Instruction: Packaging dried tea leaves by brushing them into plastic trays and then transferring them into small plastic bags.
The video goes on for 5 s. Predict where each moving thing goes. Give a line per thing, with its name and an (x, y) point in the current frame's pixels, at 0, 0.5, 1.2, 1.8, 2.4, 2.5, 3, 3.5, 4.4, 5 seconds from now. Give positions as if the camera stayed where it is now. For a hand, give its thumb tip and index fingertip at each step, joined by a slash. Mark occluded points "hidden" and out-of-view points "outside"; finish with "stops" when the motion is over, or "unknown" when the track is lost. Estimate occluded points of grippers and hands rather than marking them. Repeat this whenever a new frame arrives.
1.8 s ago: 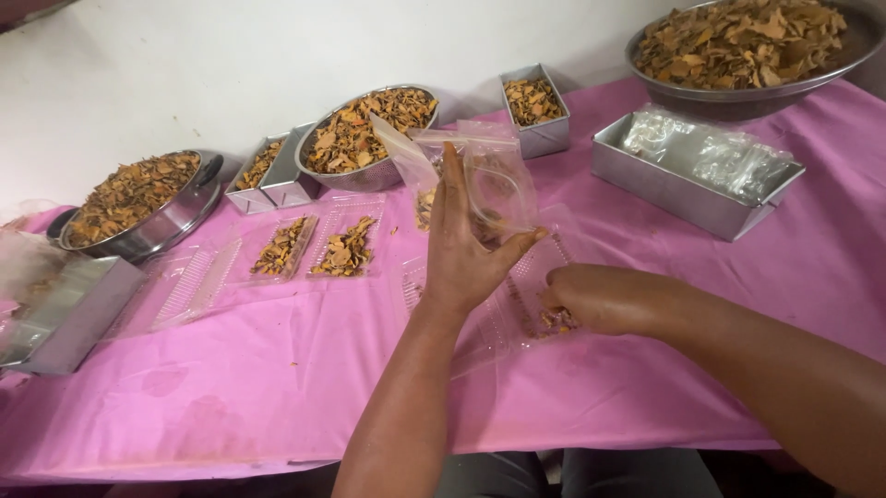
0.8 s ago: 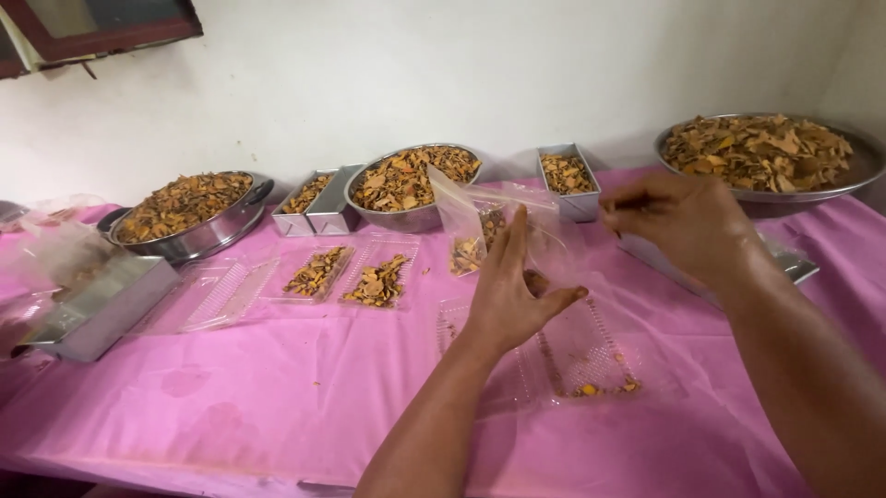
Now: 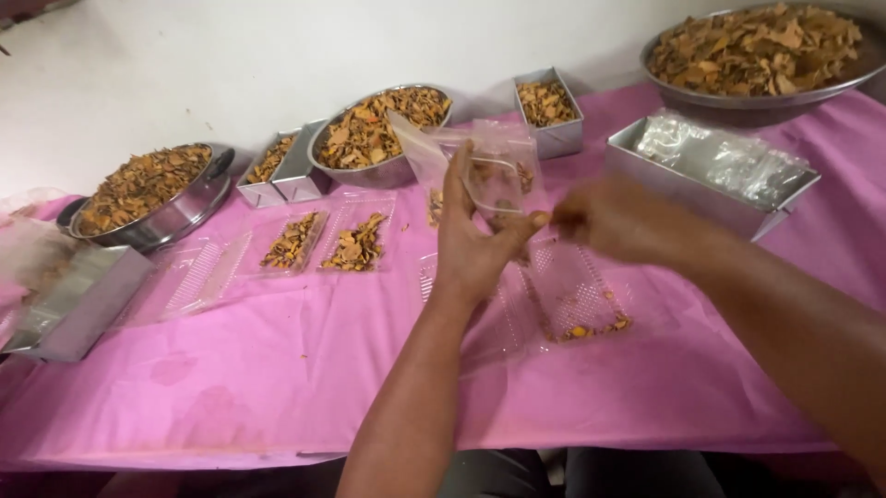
left hand: (557, 221)/(469, 141) (543, 219)/(457, 138) (543, 222)/(458, 142) (546, 223)/(461, 142) (549, 227)/(465, 146) (552, 231)/(468, 148) (556, 232)/(472, 146) (556, 237)/(471, 150) (570, 240)/(482, 145) (491, 216)/(457, 148)
right hand: (569, 239)/(556, 233) (570, 351)/(544, 321) (570, 347)/(555, 350) (577, 357)/(558, 367) (622, 302)/(608, 304) (636, 296)/(609, 305) (642, 306)/(614, 321) (594, 301)/(590, 308) (580, 334)/(581, 330) (590, 309)/(581, 309)

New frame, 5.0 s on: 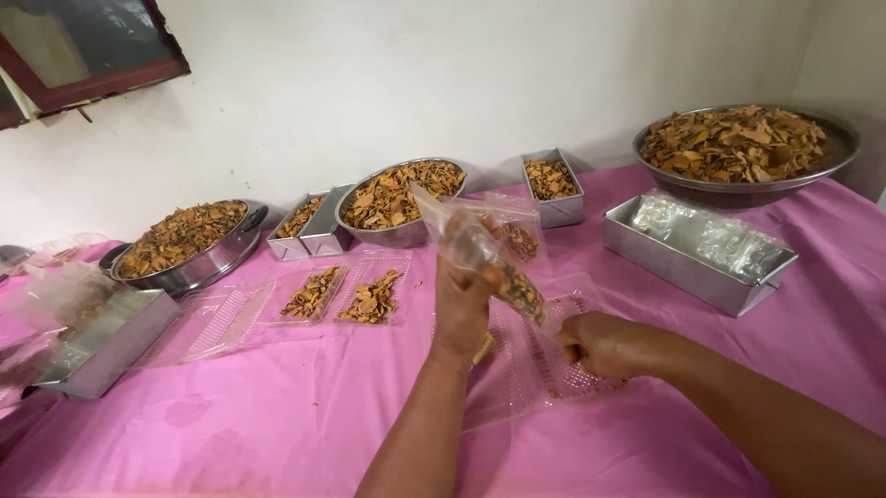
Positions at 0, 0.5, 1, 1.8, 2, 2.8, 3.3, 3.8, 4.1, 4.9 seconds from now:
small clear zip bag of tea leaves: (501, 274) (529, 271) (529, 270) (509, 264) (508, 268) (521, 272) (525, 275) (528, 277) (528, 275) (544, 282)
left hand: (498, 273)/(471, 215) (573, 299)/(506, 224) (567, 301)/(502, 226) (556, 289)/(478, 222) (561, 292)/(483, 221) (569, 303)/(495, 223) (571, 307)/(499, 224) (567, 306)/(500, 224) (568, 306)/(502, 221) (578, 315)/(514, 232)
right hand: (593, 368)/(584, 367) (575, 342)/(569, 332) (537, 235)/(523, 231) (595, 383)/(586, 380) (589, 381)/(580, 381) (593, 379)/(588, 381) (600, 387)/(595, 388) (615, 376)/(604, 385) (607, 373)/(601, 384) (561, 251)/(563, 253)

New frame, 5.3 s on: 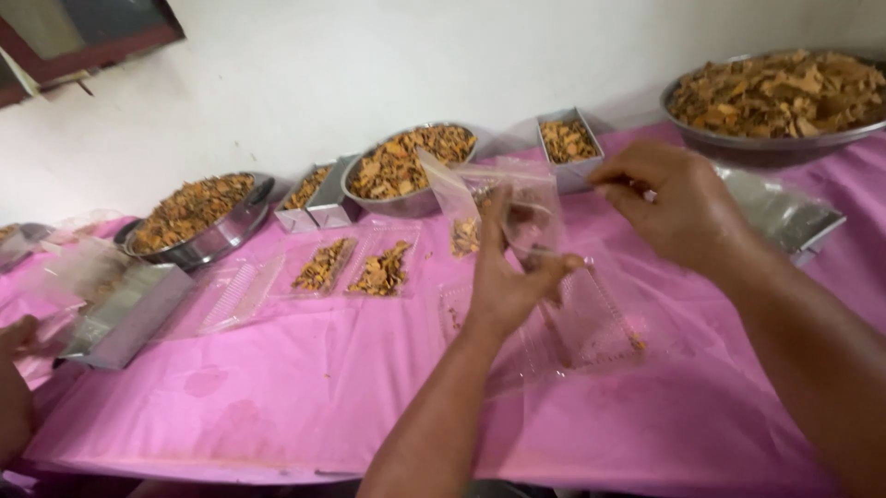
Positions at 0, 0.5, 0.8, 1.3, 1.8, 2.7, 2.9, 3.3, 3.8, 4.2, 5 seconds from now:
small clear zip bag of tea leaves: (533, 238) (515, 237) (512, 235) (514, 237) (504, 252) (493, 278) (492, 282) (506, 281) (542, 259) (536, 248) (556, 252)
left hand: (588, 266)/(505, 183) (563, 249)/(485, 181) (563, 250)/(482, 182) (566, 255)/(481, 187) (509, 228)/(468, 193) (409, 254)/(489, 193) (418, 264)/(493, 196) (468, 273)/(519, 190) (565, 289)/(550, 194) (574, 266)/(527, 190) (583, 260)/(518, 193)
right hand: (605, 201)/(600, 187) (588, 366)/(584, 354) (624, 341)/(617, 341) (639, 346)/(620, 348) (640, 345)/(624, 345) (651, 347)/(632, 349) (657, 346)/(640, 349) (648, 328)/(639, 343) (581, 198)/(575, 190) (566, 186)/(529, 201) (554, 271)/(558, 204)

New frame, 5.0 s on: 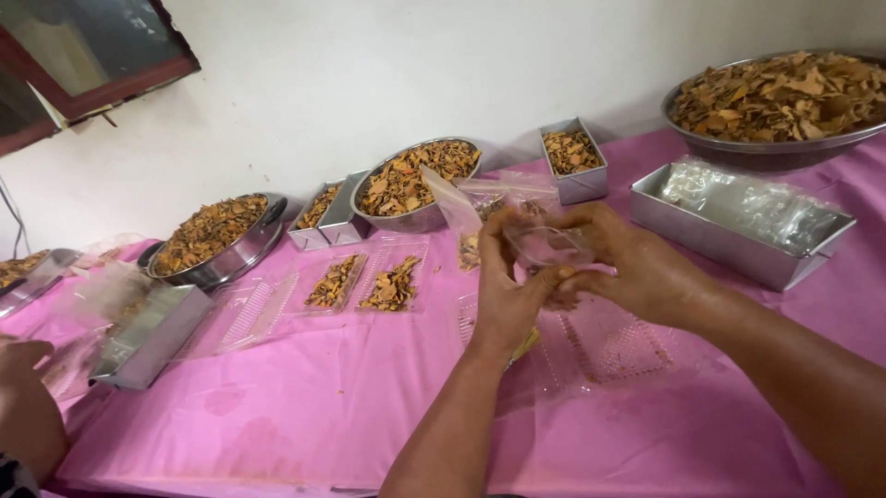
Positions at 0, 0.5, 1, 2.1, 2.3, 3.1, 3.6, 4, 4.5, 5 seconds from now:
small clear zip bag of tea leaves: (554, 263) (586, 268) (581, 287) (598, 288) (602, 291) (610, 295) (592, 268) (591, 270) (574, 275) (592, 242)
left hand: (579, 270)/(514, 206) (554, 258)/(549, 231) (554, 261)/(555, 249) (567, 262)/(564, 252) (566, 260)/(565, 248) (574, 266)/(564, 260) (548, 248)/(545, 236) (538, 243)/(543, 228) (528, 242)/(530, 237) (562, 260)/(559, 245)
right hand: (552, 281)/(554, 216) (603, 246)/(587, 191) (593, 259)/(582, 236) (582, 261)/(575, 249) (582, 258)/(576, 245) (580, 264)/(580, 254) (597, 235)/(590, 222) (612, 219)/(601, 211) (604, 224)/(584, 224) (642, 186)/(624, 173)

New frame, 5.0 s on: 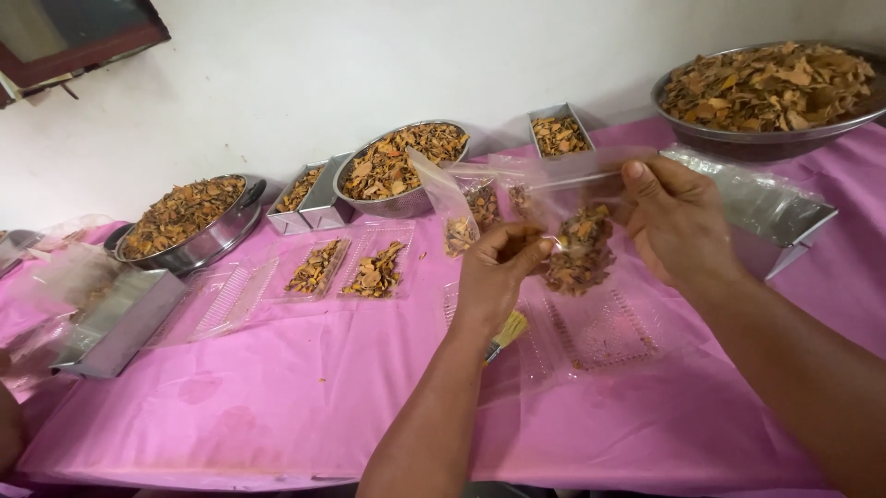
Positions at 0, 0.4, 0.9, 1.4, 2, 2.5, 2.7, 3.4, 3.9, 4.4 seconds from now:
small clear zip bag of tea leaves: (579, 228) (552, 219) (557, 239) (566, 247) (578, 233) (579, 242) (577, 235) (575, 203) (582, 201) (607, 185)
left hand: (548, 247)/(545, 232) (530, 230)/(522, 220) (544, 234)/(536, 218) (535, 231)/(545, 224) (546, 245)/(537, 227) (553, 245)/(544, 235) (550, 242)/(544, 228) (529, 252)/(537, 239) (533, 240)/(539, 236) (531, 232)/(554, 237)
right hand: (630, 172)/(613, 159) (571, 236)/(575, 223) (569, 235)/(563, 238) (577, 220)/(562, 206) (584, 211)/(577, 196) (567, 237)/(563, 221) (588, 215)/(567, 197) (615, 185)/(594, 176) (622, 176)/(607, 184) (654, 174)/(643, 149)

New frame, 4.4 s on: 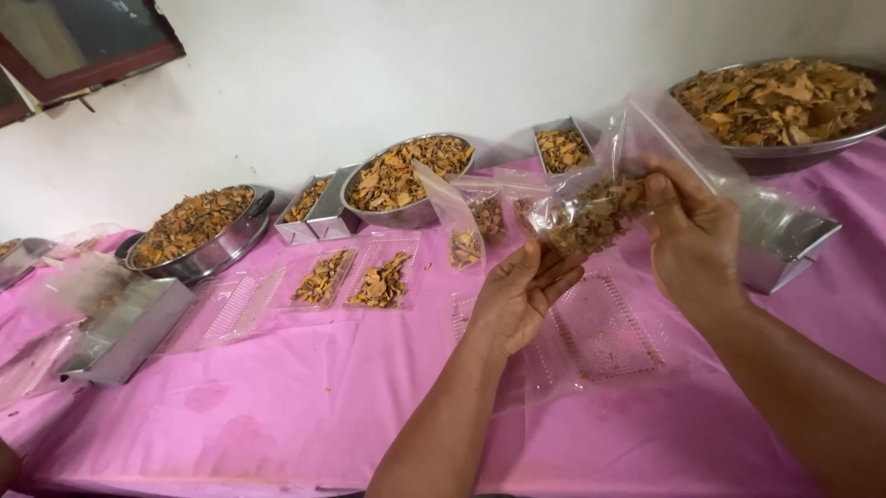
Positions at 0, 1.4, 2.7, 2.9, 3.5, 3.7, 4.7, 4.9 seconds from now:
small clear zip bag of tea leaves: (609, 201) (642, 163) (573, 205) stops
clear clamshell tray with crumbs: (562, 332) (562, 332) (550, 339) (544, 350) (535, 341) (531, 369) (278, 473) (257, 474)
yellow-handled brush: (510, 347) (510, 347) (510, 347) (510, 347) (450, 410) (433, 347) (416, 332) (418, 323)
left hand: (534, 245)/(557, 250) (567, 354)/(585, 317) (572, 405)/(585, 390) (552, 423)/(582, 401) (560, 428)/(588, 406) (542, 437)/(565, 419) outside outside
right hand: (656, 189)/(645, 165) (671, 111)/(669, 157) (574, 223)/(588, 160) (592, 196)/(606, 147) (485, 397)/(468, 415) (454, 345)/(438, 354) (412, 335)/(405, 340) (416, 324)/(387, 313)

